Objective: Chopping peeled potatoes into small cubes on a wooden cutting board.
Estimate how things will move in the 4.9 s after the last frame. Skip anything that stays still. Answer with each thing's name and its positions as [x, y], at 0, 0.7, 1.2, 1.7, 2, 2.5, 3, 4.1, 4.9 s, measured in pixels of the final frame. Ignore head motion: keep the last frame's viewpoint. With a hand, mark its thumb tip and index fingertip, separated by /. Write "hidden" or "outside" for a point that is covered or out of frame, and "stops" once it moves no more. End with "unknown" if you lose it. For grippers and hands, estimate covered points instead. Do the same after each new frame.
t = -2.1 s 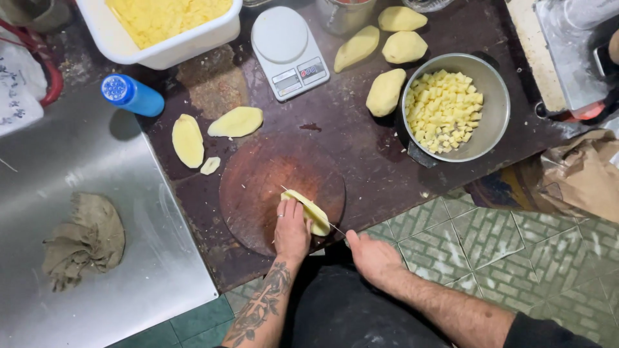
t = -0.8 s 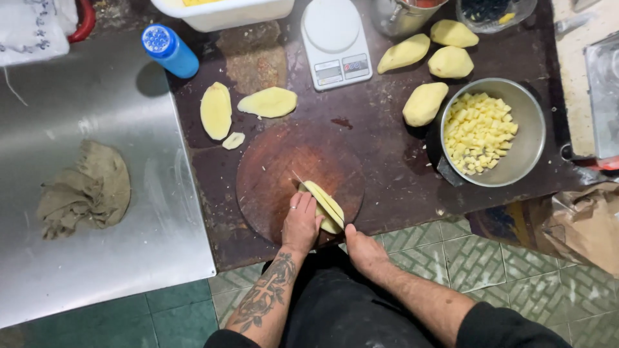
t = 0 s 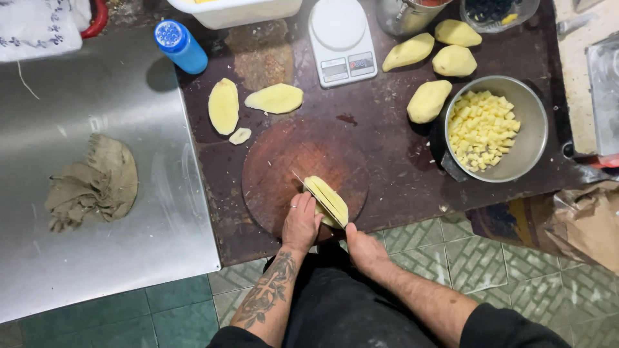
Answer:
large kitchen knife: [331, 213] [330, 218] [338, 218] [370, 214] [347, 204] [344, 208] [332, 207] [316, 204] [313, 216]
peeled potato slab: [326, 202] [325, 203] [326, 204] [320, 195] [317, 195] [316, 194] [316, 195] [314, 195] [311, 196]
left hand: [322, 219]/[316, 202] [316, 221]/[310, 204] [313, 212]/[313, 203] [326, 215]/[319, 184] [323, 206]/[325, 186] [324, 213]/[321, 188] [321, 211]/[314, 187] [314, 219]/[305, 194] [306, 222]/[295, 199]
right hand: [350, 224]/[351, 242] [351, 228]/[355, 247] [357, 241]/[364, 235] [383, 244]/[391, 238] [367, 234]/[370, 229] [362, 225]/[363, 229] [353, 228]/[355, 236] [338, 223]/[341, 228] [335, 224]/[338, 238]

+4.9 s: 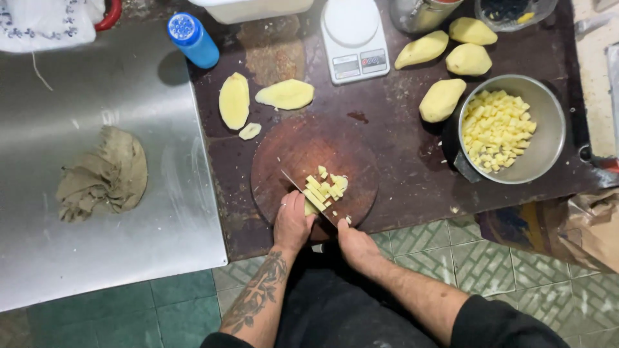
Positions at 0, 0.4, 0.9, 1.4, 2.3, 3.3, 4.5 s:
large kitchen knife: [322, 213] [321, 218] [311, 218] [303, 216] [378, 194] [471, 134] [397, 219]
peeled potato slab: [321, 192] [319, 194] [317, 195] [316, 194] [335, 185] [475, 143] [332, 189]
left hand: [315, 218]/[305, 195] [308, 216]/[300, 196] [299, 218]/[293, 202] [292, 222]/[291, 215] [346, 208]/[337, 171] [506, 156]/[504, 129] [340, 220]/[322, 168]
right hand: [344, 222]/[346, 236] [342, 226]/[343, 244] [333, 224]/[335, 243] [325, 229]/[330, 236] [383, 222]/[388, 224] [457, 201]/[456, 199] [400, 238]/[400, 239]

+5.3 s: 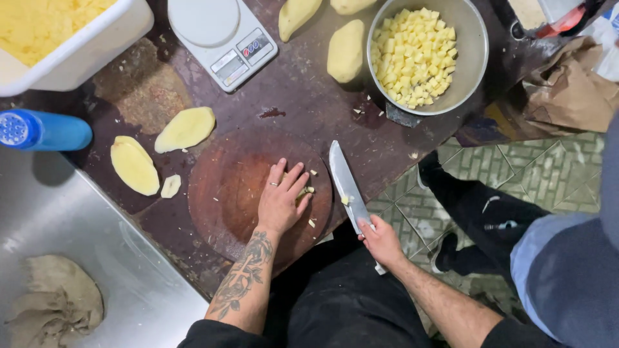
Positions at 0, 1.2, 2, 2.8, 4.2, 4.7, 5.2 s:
large kitchen knife: [352, 201] [448, 116] [293, 215] [397, 208] [323, 224] [313, 218] [297, 206]
peeled potato slab: [302, 193] [422, 52] hidden hidden hidden hidden hidden
oval peeled potato slab: [134, 165] [134, 165] [134, 165] [139, 160] [276, 207] [274, 206] [272, 201]
left hand: [308, 196]/[306, 171] [433, 52]/[429, 33] [312, 192]/[279, 179] [139, 161]/[95, 157] [292, 229]/[270, 203] [291, 226]/[273, 203] [287, 221]/[272, 195]
right hand: [360, 221]/[359, 228] [447, 140]/[460, 141] [330, 239]/[331, 235] [420, 234]/[424, 230] [344, 255]/[346, 243] [341, 250]/[341, 241] [319, 217]/[326, 237]

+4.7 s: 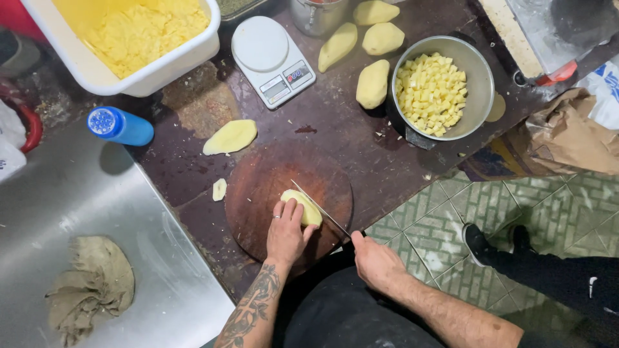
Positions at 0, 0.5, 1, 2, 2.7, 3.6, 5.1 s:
large kitchen knife: [336, 222] [320, 213] [321, 224] [318, 228] [359, 207] [373, 226] [335, 218]
oval peeled potato slab: [302, 209] [299, 204] [302, 208] [300, 208] [305, 211] [303, 211] [315, 208]
left hand: [315, 228]/[302, 206] [311, 224]/[300, 199] [309, 225]/[298, 203] [301, 230]/[290, 211] [299, 197]/[306, 187] [297, 203]/[301, 204] [321, 223]/[316, 197]
right hand: [360, 253]/[360, 246] [340, 223]/[344, 244] [342, 229]/[351, 249] [338, 235]/[349, 256] [367, 239]/[378, 232] [380, 252]/[392, 248] [360, 245]/[358, 239]

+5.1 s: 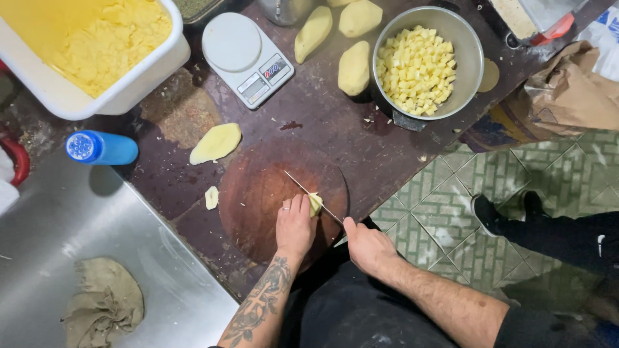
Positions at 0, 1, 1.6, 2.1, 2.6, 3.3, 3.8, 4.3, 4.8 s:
large kitchen knife: [329, 213] [320, 213] [317, 220] [314, 223] [309, 221] [308, 232] [305, 233] [295, 227] [295, 235]
oval peeled potato slab: [308, 205] [304, 206] [302, 209] [303, 209] [299, 204] [301, 210] [301, 207] [299, 212] [300, 216]
left hand: [315, 219]/[307, 194] [312, 220]/[303, 204] [306, 224]/[294, 204] [302, 224]/[289, 203] [298, 227]/[286, 209] [293, 228]/[284, 213] [290, 234]/[280, 219] [290, 239]/[280, 226] [286, 239]/[283, 236]
right hand: [357, 237]/[355, 231] [342, 224]/[348, 237] [338, 233]/[347, 242] [333, 228]/[341, 243] [337, 247]/[340, 244] [332, 247]/[336, 245] [330, 255]/[331, 248] [322, 248]/[322, 240] [323, 251]/[326, 247]

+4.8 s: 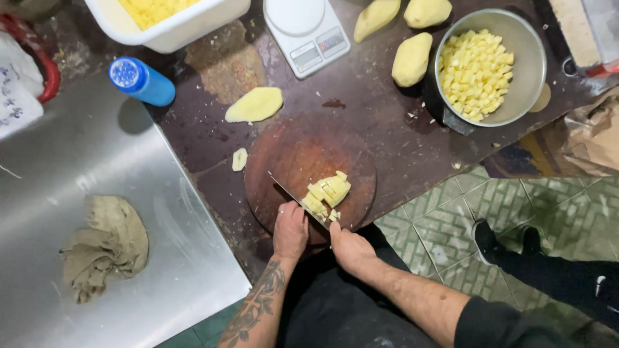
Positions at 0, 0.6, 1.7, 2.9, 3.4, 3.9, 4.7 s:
large kitchen knife: [313, 215] [344, 217] [512, 153] [440, 144] [532, 147] [519, 143] [560, 107]
left hand: [306, 216]/[304, 211] [356, 186]/[345, 166] [371, 164]/[338, 132] [468, 123]/[472, 107] [340, 111]/[323, 100] [428, 111]/[429, 91] [403, 155]/[403, 152]
right hand: [339, 236]/[342, 232] [344, 235]/[344, 231] [533, 182]/[535, 184] [446, 192]/[439, 183] [547, 172]/[545, 167] [537, 168]/[535, 167] [570, 136]/[571, 128]

